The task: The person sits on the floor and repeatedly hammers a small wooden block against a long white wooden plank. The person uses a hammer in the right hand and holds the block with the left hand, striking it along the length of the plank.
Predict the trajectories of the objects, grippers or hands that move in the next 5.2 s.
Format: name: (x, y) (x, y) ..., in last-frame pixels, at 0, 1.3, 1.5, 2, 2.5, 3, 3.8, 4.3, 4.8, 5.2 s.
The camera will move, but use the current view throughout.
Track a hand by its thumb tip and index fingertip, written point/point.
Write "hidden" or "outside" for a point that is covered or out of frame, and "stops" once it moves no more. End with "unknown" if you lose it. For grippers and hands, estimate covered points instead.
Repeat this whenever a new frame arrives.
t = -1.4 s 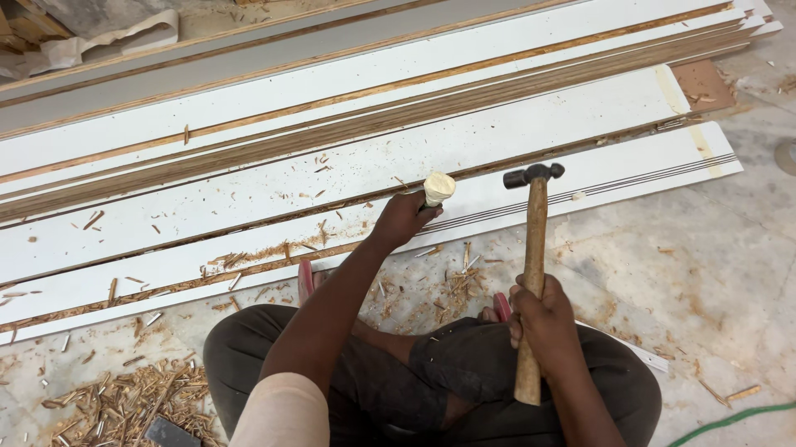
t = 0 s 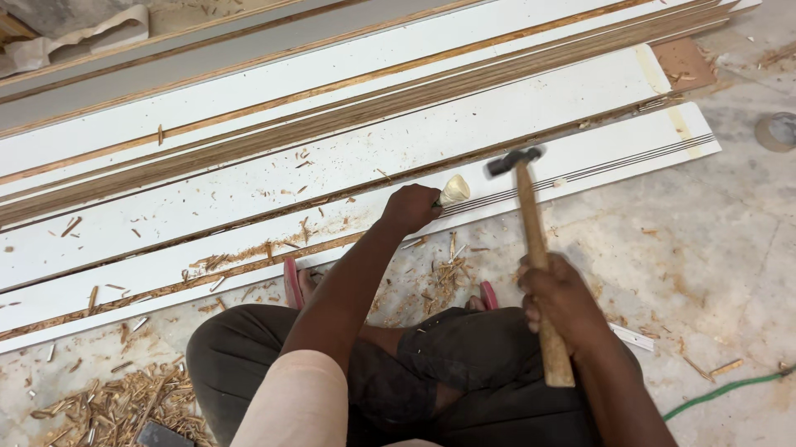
ball-peen hammer with wooden handle: (536, 236) (544, 218) (486, 254) (551, 233) (561, 232) (530, 236) (542, 229) (529, 230) (493, 253) (552, 223)
chisel with cream-colored cap: (446, 196) (436, 199) (425, 203) (429, 198) (431, 201) (433, 204) (421, 202) (421, 204) (418, 206) (392, 209)
left hand: (441, 211)/(434, 205) (431, 216)/(425, 208) (420, 217)/(415, 212) (429, 217)/(419, 209) (432, 218)/(421, 210) (430, 221)/(421, 214) (419, 220)/(410, 212) (416, 221)/(412, 212) (409, 221)/(404, 213) (391, 225)/(382, 219)
right hand: (522, 277)/(525, 270) (524, 250)/(526, 246) (473, 285)/(475, 280) (529, 258)/(530, 257) (524, 273)/(530, 266) (489, 274)/(498, 268) (509, 270)/(514, 267) (491, 276)/(496, 264) (463, 288)/(474, 282) (521, 265)/(528, 252)

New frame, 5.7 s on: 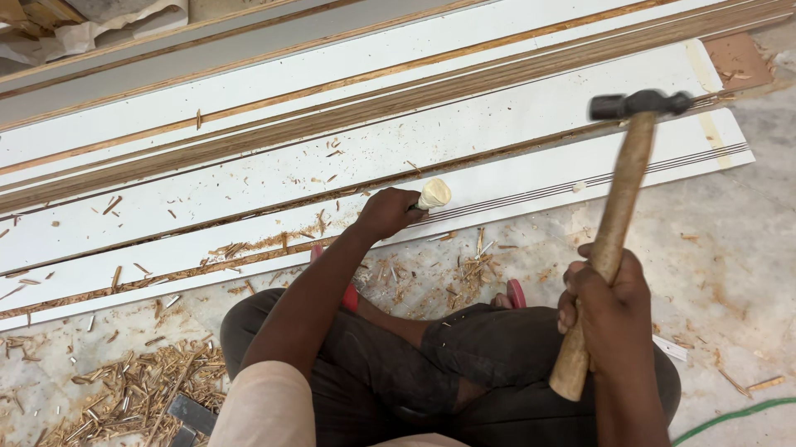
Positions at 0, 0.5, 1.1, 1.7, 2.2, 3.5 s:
ball-peen hammer with wooden handle: (613, 223) (564, 230) (489, 256) (457, 283) (485, 277) (550, 207)
chisel with cream-colored cap: (425, 200) (428, 200) (429, 200) (392, 221) (393, 180) (414, 200)
left hand: (426, 215)/(418, 210) (425, 216)/(420, 209) (422, 216)/(417, 208) (385, 236)/(379, 227) (397, 197)/(395, 191) (409, 213)/(405, 204)
right hand: (575, 269)/(581, 253) (540, 271)/(544, 262) (480, 279)/(489, 276) (448, 303)/(444, 300) (471, 296)/(472, 296) (506, 280)/(513, 266)

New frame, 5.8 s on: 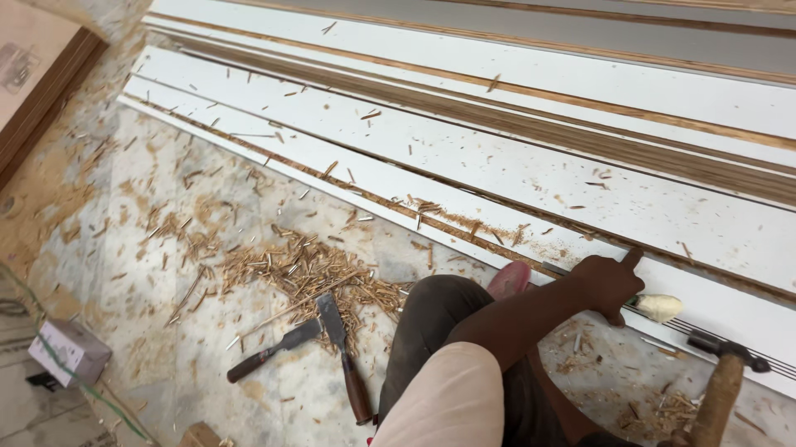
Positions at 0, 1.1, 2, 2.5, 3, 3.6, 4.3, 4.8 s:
ball-peen hammer with wooden handle: (721, 389) (719, 438) outside outside (713, 444) (713, 413) (694, 413) (664, 394)
chisel with cream-colored cap: (645, 304) (630, 259) (621, 264) (636, 269) stops
left hand: (615, 327)/(626, 294) (632, 276)/(637, 257) (621, 281)/(631, 257) (635, 286)/(644, 260) (638, 291)/(639, 271) stops
right hand: (688, 403)/(687, 403) (685, 446)/(686, 445) outside outside outside (654, 444)/(665, 430) (641, 444)/(653, 431) (624, 424)/(637, 416)

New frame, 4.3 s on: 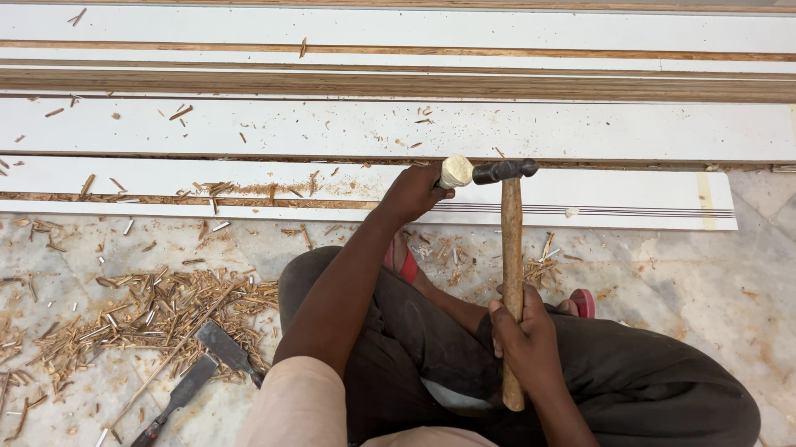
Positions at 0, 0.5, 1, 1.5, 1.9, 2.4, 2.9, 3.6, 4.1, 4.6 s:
ball-peen hammer with wooden handle: (512, 263) (493, 261) (726, 283) (648, 221) (662, 232) (550, 262) (628, 264) (553, 263) (492, 260) (502, 272)
chisel with cream-colored cap: (448, 179) (445, 180) (448, 183) (454, 185) (460, 189) (459, 196) (437, 186) (440, 183) (435, 183) (447, 198)
left hand: (453, 194)/(449, 181) (451, 195)/(447, 180) (451, 198)/(448, 177) (454, 202)/(453, 183) (453, 205)/(454, 190) (446, 211)/(448, 197) (433, 203)/(434, 187) (442, 199)/(440, 182) (438, 199)/(441, 179) (440, 207)/(440, 193)
right hand: (492, 303)/(496, 291) (478, 296)/(483, 287) (589, 289)/(607, 283) (564, 288)/(579, 272) (572, 285)/(580, 276) (510, 299)/(513, 296) (583, 292)/(587, 287) (526, 293)/(530, 288) (487, 293)/(491, 285) (490, 297)/(493, 286)

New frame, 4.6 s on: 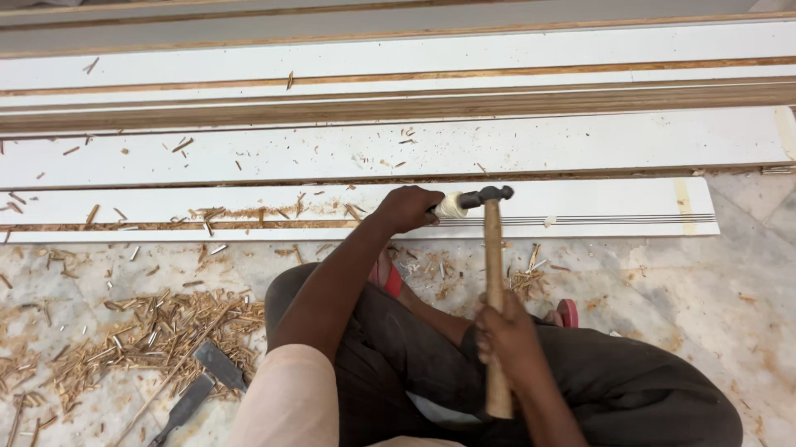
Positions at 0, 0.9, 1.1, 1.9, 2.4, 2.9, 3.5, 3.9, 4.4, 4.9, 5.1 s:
ball-peen hammer with wooden handle: (495, 279) (467, 297) (524, 264) (558, 256) (515, 265) (563, 250) (490, 268) (553, 252) (561, 254) (538, 260) (575, 236)
chisel with cream-colored cap: (443, 207) (412, 221) (398, 201) (428, 206) (421, 201) (421, 204) (421, 210) (417, 205) (409, 194) (415, 199) (416, 201)
left hand: (436, 217)/(437, 203) (403, 230)/(406, 217) (394, 218)/(393, 203) (422, 219)/(421, 205) (413, 217)/(413, 203) (416, 218)/(413, 204) (413, 222)/(411, 207) (412, 220)/(409, 206) (408, 212)/(406, 194) (415, 215)/(413, 201) (414, 215)/(410, 202)
right hand: (483, 305)/(487, 294) (456, 317)/(459, 315) (497, 299)/(502, 293) (518, 297)/(524, 288) (492, 304)/(495, 297) (522, 292)/(527, 283) (462, 305)/(464, 298) (508, 293)/(516, 286) (522, 290)/(529, 281) (512, 293)/(516, 286) (529, 286)/(536, 278)

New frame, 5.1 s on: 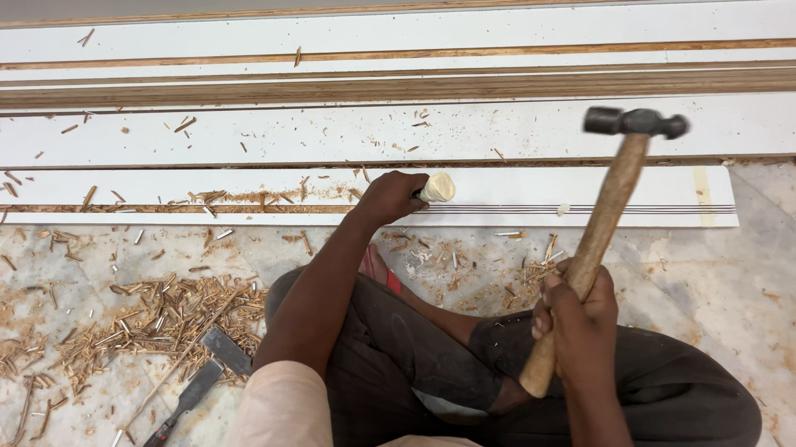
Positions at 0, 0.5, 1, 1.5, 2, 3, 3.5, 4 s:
ball-peen hammer with wooden handle: (598, 233) (568, 237) (578, 245) (563, 255) (537, 259) (581, 242) (518, 259) (505, 269)
chisel with cream-colored cap: (429, 192) (433, 193) (433, 198) (432, 201) (412, 182) (425, 186) (426, 194) (410, 185)
left hand: (427, 207)/(423, 194) (427, 209)/(425, 195) (426, 212)/(424, 199) (421, 214)/(420, 202) (412, 199)/(411, 180) (423, 203)/(419, 190) (420, 209)/(416, 196) (408, 203)/(408, 185)
right hand: (547, 285)/(555, 277) (514, 286)/(521, 280) (504, 294)/(509, 289) (489, 302)/(494, 296) (507, 293)/(511, 283) (508, 288)/(511, 284) (473, 297)/(479, 290) (485, 299)/(487, 288)

